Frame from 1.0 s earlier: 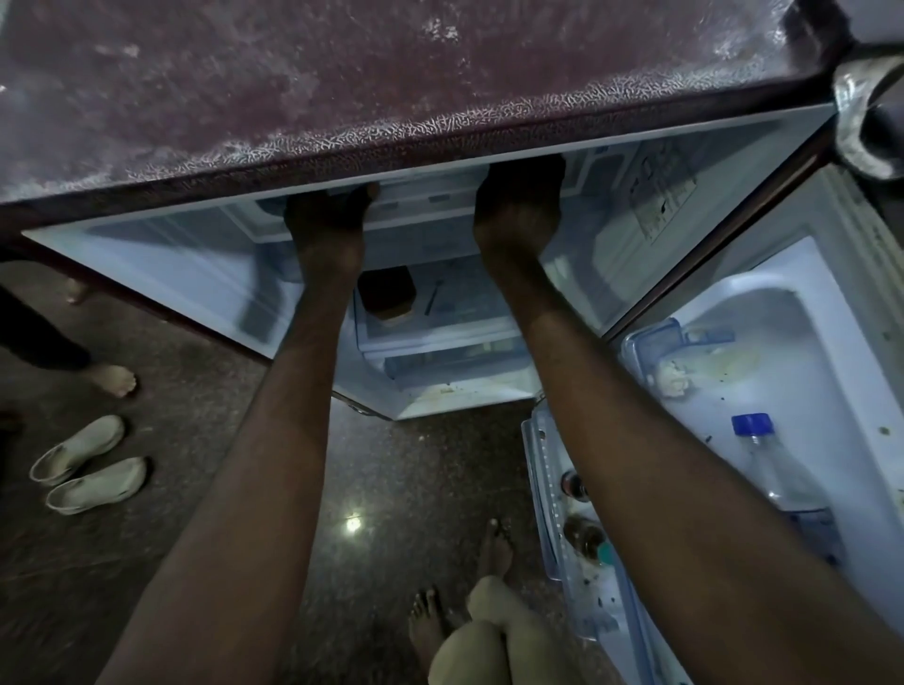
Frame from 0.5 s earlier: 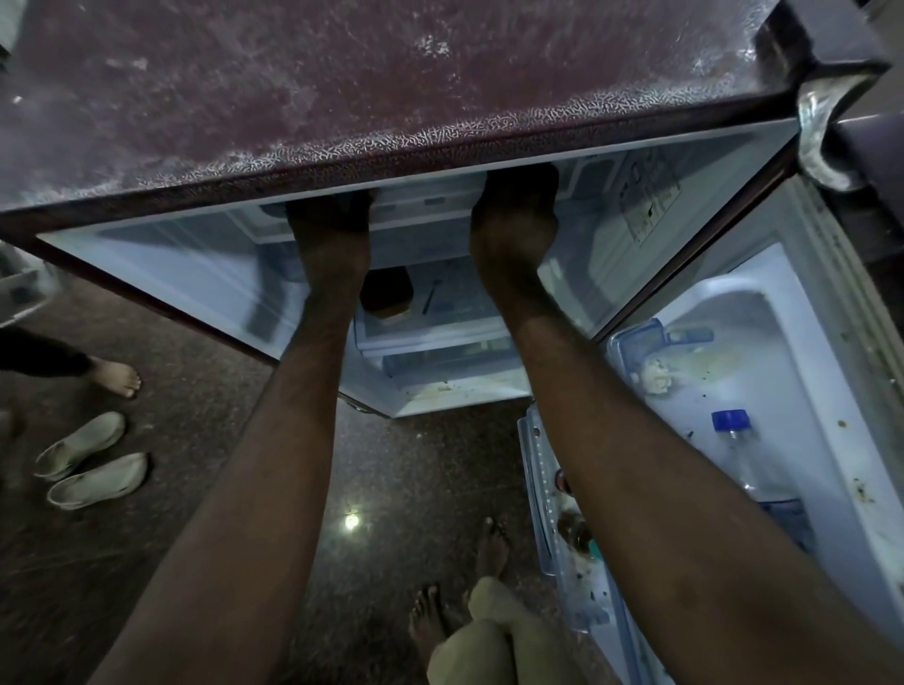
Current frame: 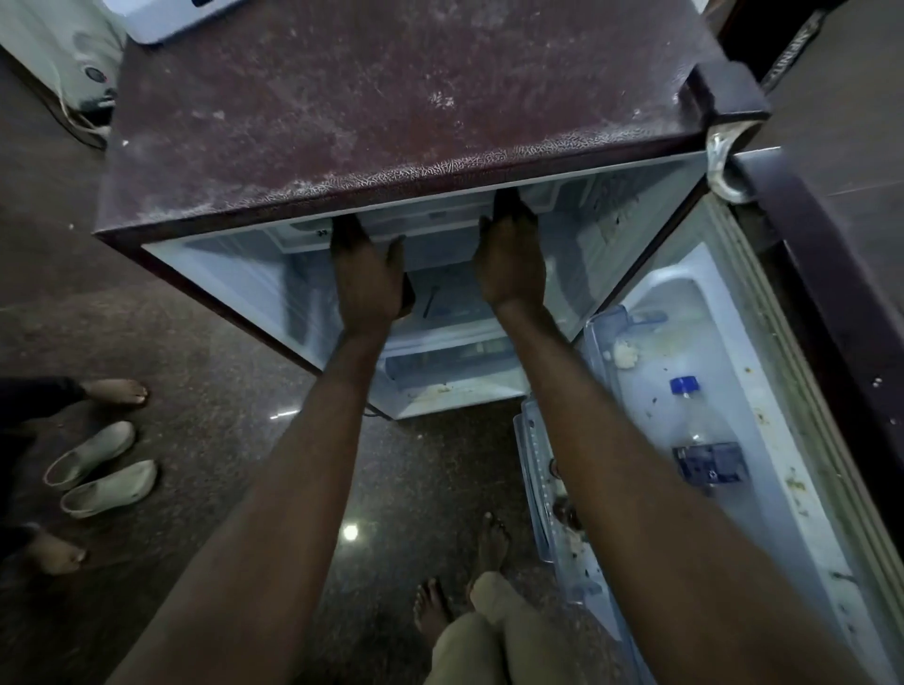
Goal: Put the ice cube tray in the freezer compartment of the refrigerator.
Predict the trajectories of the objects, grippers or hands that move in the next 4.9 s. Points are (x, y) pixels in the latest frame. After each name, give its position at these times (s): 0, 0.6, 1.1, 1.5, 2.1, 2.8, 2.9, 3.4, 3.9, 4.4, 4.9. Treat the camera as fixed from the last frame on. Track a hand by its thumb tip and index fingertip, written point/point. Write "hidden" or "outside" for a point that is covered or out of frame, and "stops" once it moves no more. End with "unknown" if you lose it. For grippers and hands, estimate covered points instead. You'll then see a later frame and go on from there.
maroon refrigerator door: (734, 410) (734, 410) (730, 477) (682, 473) (553, 379) (496, 362) (489, 366) (464, 353) (457, 337) (457, 322) (458, 324)
left hand: (400, 242)/(342, 210) (661, 372)/(634, 313) (850, 564)/(845, 499) outside/(866, 616) (649, 624)/(618, 496) (381, 425)/(337, 334) (367, 397)/(312, 304) (292, 290)/(250, 214) (274, 214)/(239, 138) (275, 189)/(253, 123) (282, 198)/(258, 142)
right hand: (497, 222)/(507, 185) outside/(862, 245) outside/(903, 400) (830, 499)/(834, 397) (646, 471)/(631, 358) (455, 347)/(484, 260) (448, 333)/(480, 246) (407, 274)/(457, 185) (380, 230)/(437, 139) (380, 203)/(432, 141) (383, 204)/(432, 147)

